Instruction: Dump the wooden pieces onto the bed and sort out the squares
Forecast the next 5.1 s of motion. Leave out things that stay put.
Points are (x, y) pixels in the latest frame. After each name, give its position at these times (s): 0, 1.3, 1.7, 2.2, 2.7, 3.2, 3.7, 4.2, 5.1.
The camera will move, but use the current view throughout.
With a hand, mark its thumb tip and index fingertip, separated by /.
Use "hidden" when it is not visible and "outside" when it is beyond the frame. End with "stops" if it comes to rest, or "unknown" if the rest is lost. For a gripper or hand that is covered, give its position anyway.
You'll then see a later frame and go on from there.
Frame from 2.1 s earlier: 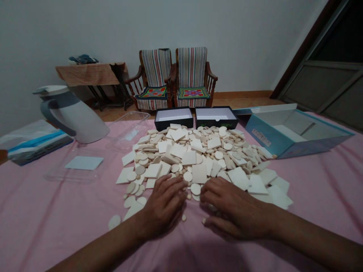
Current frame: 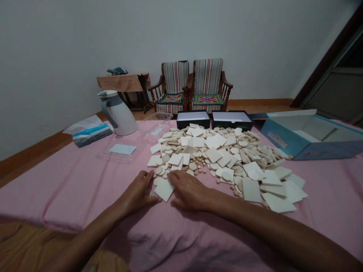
pile of wooden pieces: (213, 157) (213, 153) (209, 151) (206, 151) (204, 150) (200, 151) (205, 154) (206, 151) (199, 153)
light blue shoebox: (309, 137) (309, 137) (309, 137) (309, 137) (309, 137) (309, 137) (309, 137) (313, 132) (318, 132)
left hand: (159, 198)/(158, 175) (195, 148)/(195, 133) (259, 213)/(266, 192) (291, 201)/(299, 196) (274, 172)/(272, 171) (227, 155)/(229, 153) (193, 142)/(198, 133) (222, 159)/(225, 152) (256, 198)/(250, 184)
right hand: (174, 198)/(170, 178) (205, 146)/(204, 132) (252, 134)/(259, 131) (243, 130)/(247, 137) (235, 129)/(238, 138) (207, 127)/(211, 130) (241, 129)/(242, 126) (300, 137)/(298, 136) (249, 150)/(252, 143)

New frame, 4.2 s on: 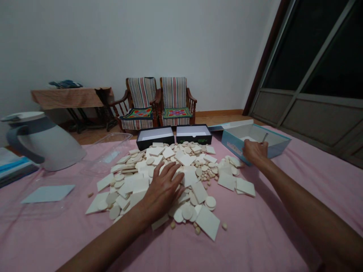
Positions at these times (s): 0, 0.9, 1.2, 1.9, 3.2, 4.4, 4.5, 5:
left hand: (182, 186)/(184, 177) (218, 226)/(213, 208) (198, 196)/(201, 189) (181, 185)/(181, 175) (211, 224)/(214, 207) (189, 169)/(193, 169) (181, 166)/(186, 166) (162, 167)/(161, 163)
right hand: (247, 147)/(246, 146) (211, 165)/(214, 157) (205, 163)/(205, 160) (212, 175)/(208, 173) (224, 200)/(211, 164) (197, 164)/(197, 157) (191, 159)/(192, 153) (196, 138)/(198, 141)

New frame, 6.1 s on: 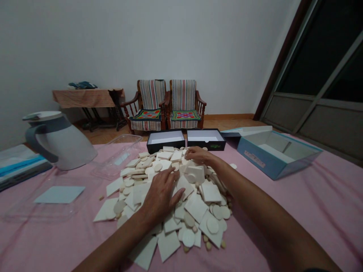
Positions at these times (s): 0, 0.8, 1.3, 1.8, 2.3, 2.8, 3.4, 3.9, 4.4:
pile of wooden pieces: (170, 195) (177, 199) (178, 199) (177, 198) (176, 199) (177, 199) (175, 198) (175, 196) (170, 192)
left hand: (181, 189)/(180, 176) (180, 189)/(178, 176) (180, 190)/(178, 178) (180, 190)/(179, 178) (180, 190)/(178, 177) (180, 191)/(178, 178) (180, 190)/(178, 176) (200, 198)/(199, 184) (230, 198)/(230, 188)
right hand: (186, 159)/(187, 158) (203, 156)/(202, 152) (198, 160)/(196, 151) (196, 161)/(196, 157) (173, 145)/(174, 149) (181, 152)/(189, 150) (179, 152)/(180, 152) (229, 170)/(222, 155) (223, 174)/(213, 165)

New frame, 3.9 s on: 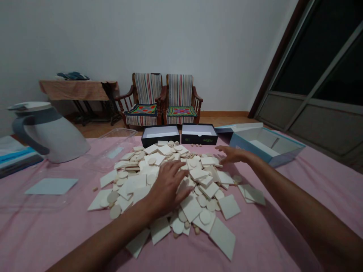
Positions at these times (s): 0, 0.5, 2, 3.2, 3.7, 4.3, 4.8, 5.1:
pile of wooden pieces: (167, 187) (163, 184) (166, 190) (160, 190) stops
left hand: (190, 188)/(190, 176) (218, 189)/(219, 180) (153, 158)/(150, 148) (169, 199)/(172, 192) stops
right hand: (219, 163)/(214, 149) (214, 167)/(205, 159) (228, 165)/(222, 155) (256, 150)/(254, 149) (231, 186)/(224, 167) (223, 182)/(223, 172) (188, 164)/(187, 155) (209, 163)/(208, 161)

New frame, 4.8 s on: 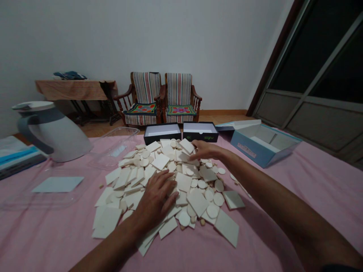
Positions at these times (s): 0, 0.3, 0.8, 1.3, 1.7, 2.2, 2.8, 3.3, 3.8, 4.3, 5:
square wooden tile: (254, 188) (254, 188) (254, 188) (254, 188) (253, 187) (219, 172) (238, 151) (243, 153) stops
square wooden tile: hidden hidden hidden hidden hidden hidden (208, 176) (208, 176) (213, 181) (230, 155) (240, 157)
square wooden tile: hidden hidden hidden hidden hidden hidden hidden hidden hidden (210, 176) (217, 163)
left hand: (175, 192)/(177, 186) (173, 192)/(176, 185) (181, 193)/(184, 187) (225, 231)/(221, 207) (230, 236)/(229, 211) (196, 180)/(189, 166) (184, 184)/(185, 178) stops
right hand: (191, 160)/(189, 151) (211, 159)/(210, 157) (237, 183)/(231, 178) (226, 162)/(222, 157) (266, 197)/(248, 184) (224, 182)/(216, 167) (234, 155)/(233, 149) (217, 175)/(212, 168) (219, 192)/(206, 175) (228, 163)/(225, 151) (219, 171)/(215, 161)

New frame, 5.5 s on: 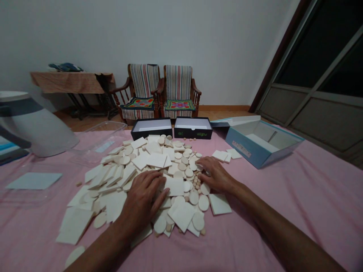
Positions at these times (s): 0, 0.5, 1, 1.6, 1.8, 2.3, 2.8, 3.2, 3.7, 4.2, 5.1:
square wooden tile: (220, 204) (218, 203) (225, 159) (234, 157) stops
square wooden tile: (175, 186) (175, 186) (175, 186) (173, 187) (175, 189) (200, 163) (207, 161) hidden hidden hidden hidden
square wooden tile: (157, 160) (157, 160) (157, 160) (157, 160) (157, 160) (157, 160) (157, 160) (156, 161) (207, 147) (212, 150) hidden
left hand: (166, 189)/(167, 181) (167, 190)/(167, 181) (166, 191)/(167, 181) (161, 187)/(164, 182) (162, 188)/(165, 185) (162, 188)/(165, 185) (160, 186)/(163, 184) (147, 178)/(151, 176) stops
right hand: (201, 174)/(197, 166) (225, 211)/(214, 195) (227, 165)/(224, 156) (183, 196)/(173, 186) (186, 196)/(176, 184) (207, 165)/(205, 162) (207, 161)/(205, 158) (160, 171)/(158, 156) (207, 151)/(209, 143) (167, 169)/(160, 156) (203, 143)/(199, 139)

